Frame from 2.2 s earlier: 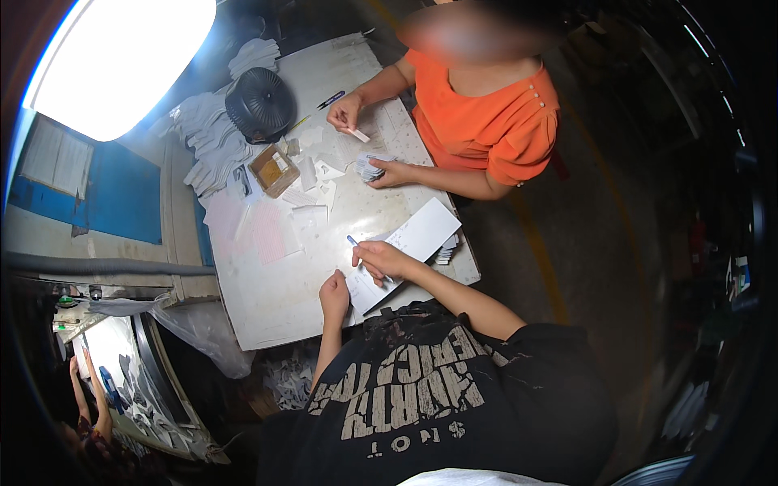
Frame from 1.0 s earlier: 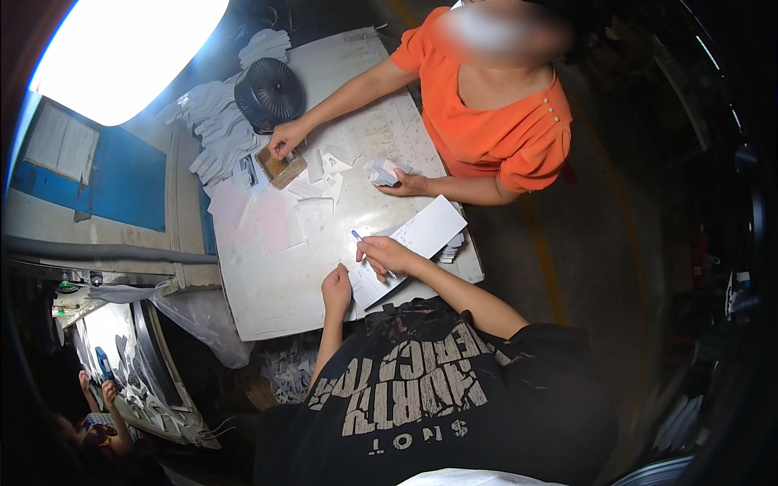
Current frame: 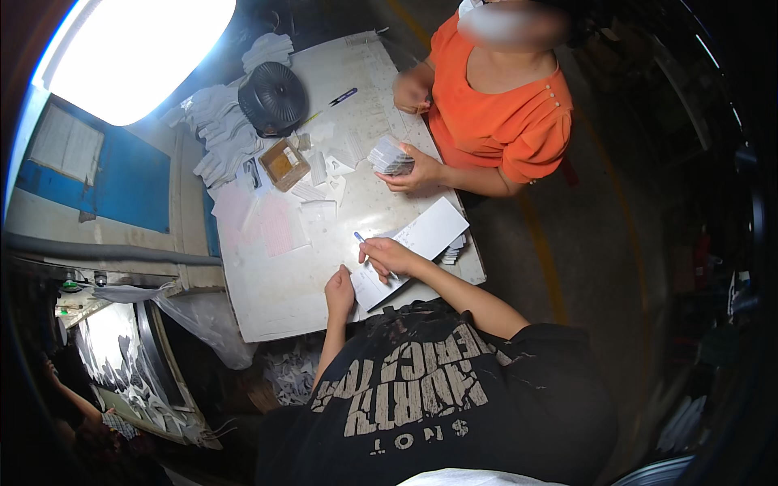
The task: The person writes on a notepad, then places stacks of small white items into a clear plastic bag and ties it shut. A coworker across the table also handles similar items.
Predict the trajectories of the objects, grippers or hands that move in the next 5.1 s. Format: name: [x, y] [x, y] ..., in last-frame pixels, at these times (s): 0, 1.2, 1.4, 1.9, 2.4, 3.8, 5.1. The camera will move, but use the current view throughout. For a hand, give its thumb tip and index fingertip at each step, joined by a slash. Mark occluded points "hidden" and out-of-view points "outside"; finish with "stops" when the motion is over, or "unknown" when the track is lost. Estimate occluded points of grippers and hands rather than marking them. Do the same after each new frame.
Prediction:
blue ballpoint pen: [362, 242] [335, 273] stops
long white paper sheet: [411, 252] [300, 253] stops
left hand: [344, 266]/[353, 281] [277, 294]/[273, 297] [278, 294]/[274, 297] unknown
right hand: [362, 245]/[363, 262] [333, 276]/[340, 292] stops

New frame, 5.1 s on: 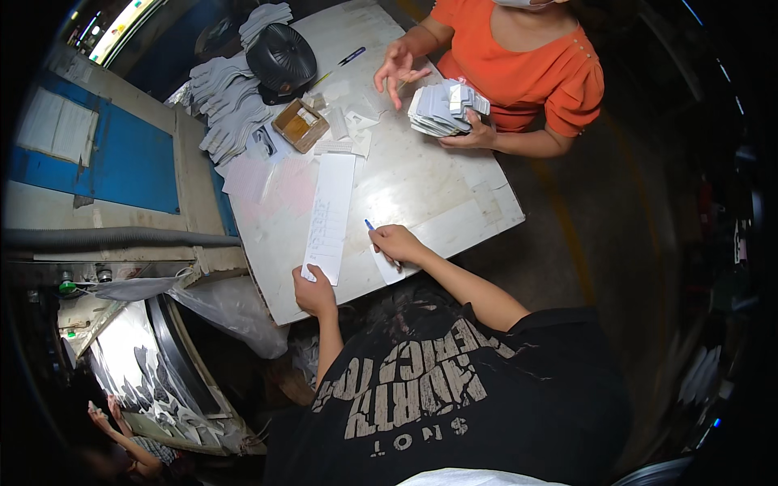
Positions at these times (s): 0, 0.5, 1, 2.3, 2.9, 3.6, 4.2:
blue ballpoint pen: [372, 230] [372, 226] [372, 226] [373, 232] [411, 179] [407, 178] [403, 211]
long white paper sheet: [329, 219] [330, 215] [330, 214] [332, 215] [335, 213] [335, 211] [346, 224]
right hand: [372, 233]/[380, 251] [372, 231]/[380, 249] [372, 231]/[379, 248] [370, 236]/[381, 243] [408, 184]/[410, 198] [408, 181]/[410, 201] [404, 216]/[410, 219]

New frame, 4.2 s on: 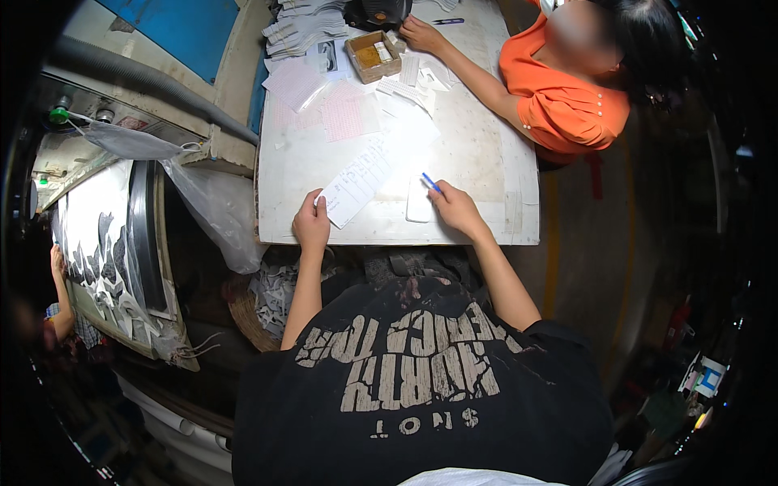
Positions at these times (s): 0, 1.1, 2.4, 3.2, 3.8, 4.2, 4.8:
blue ballpoint pen: [433, 185] [437, 94] hidden hidden hidden [384, 150] [496, 282]
long white paper sheet: [371, 173] [324, 172] hidden hidden hidden hidden hidden
left hand: [322, 198]/[319, 192] [219, 228]/[221, 217] unknown
right hand: [432, 190]/[435, 195] [418, 115]/[409, 102] unknown

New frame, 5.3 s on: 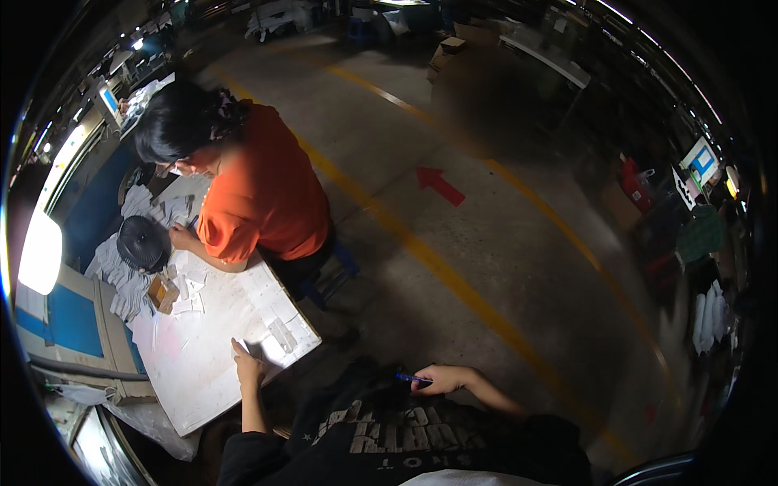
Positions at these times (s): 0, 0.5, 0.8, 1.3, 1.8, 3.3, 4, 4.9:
blue ballpoint pen: [411, 379] [433, 309] [433, 253] [452, 170] [400, 127] [248, 144] [259, 206] [234, 190]
clear plastic bag: hidden hidden hidden [255, 220] [255, 220] [255, 220] [255, 220] [227, 191]
left hand: [257, 360]/[233, 339] [369, 325]/[379, 316] [381, 267]/[390, 263] [407, 191]/[418, 185] [375, 132]/[377, 127] [210, 161]/[211, 165] [222, 168]/[227, 171] [218, 174]/[220, 175]
right hand: [413, 396]/[414, 392] [435, 324]/[433, 324] [439, 265]/[435, 269] [457, 176]/[456, 184] [408, 125]/[410, 132] [251, 143]/[257, 142] [258, 200]/[261, 204] [234, 182]/[237, 183]

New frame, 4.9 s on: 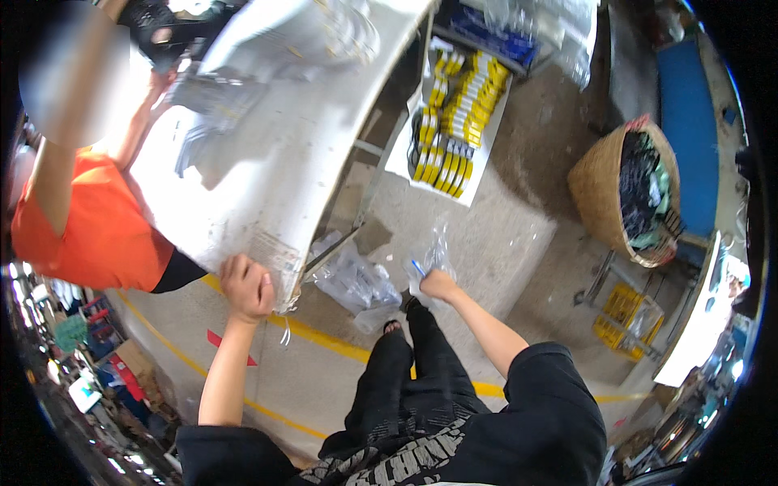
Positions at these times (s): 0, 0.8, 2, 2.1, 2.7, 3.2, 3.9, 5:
blue ballpoint pen: [419, 269] hidden [214, 248] [219, 251] [202, 247] [161, 180] [153, 118] [311, 137]
clear plastic bag: [430, 261] [105, 416] [243, 256] [246, 254] [251, 254] [234, 242] [235, 206] [254, 208]
left hand: [268, 278]/[261, 277] [288, 261]/[282, 252] [251, 315]/[215, 305] [253, 314]/[209, 305] [259, 301]/[233, 294] [242, 303]/[215, 287] [297, 209]/[257, 203] [267, 198]/[243, 189]

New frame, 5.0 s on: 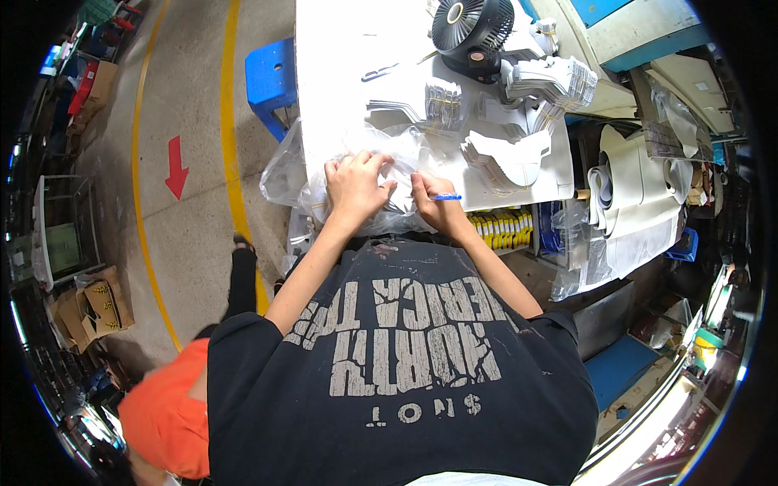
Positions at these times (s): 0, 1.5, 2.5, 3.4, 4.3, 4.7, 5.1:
blue ballpoint pen: [445, 198] [439, 207] [571, 186] hidden hidden hidden hidden
clear plastic bag: [383, 180] [386, 185] [381, 185] [381, 185] [381, 194] [359, 205] [361, 200]
banded stack of white cut pieces: [507, 156] [507, 156] [507, 156] [507, 156] [513, 139] [427, 170] [424, 174]
left hand: [391, 183]/[387, 163] [391, 184]/[387, 163] [297, 135]/[305, 126] [295, 121]/[295, 106] [358, 189]/[330, 162] [321, 206]/[335, 170] [334, 208]/[347, 187]
right hand: [412, 177]/[414, 186] [415, 180]/[418, 187] [581, 170]/[563, 183] [505, 183]/[526, 120] [511, 178]/[517, 130] [465, 172]/[428, 151] [442, 170]/[423, 158]

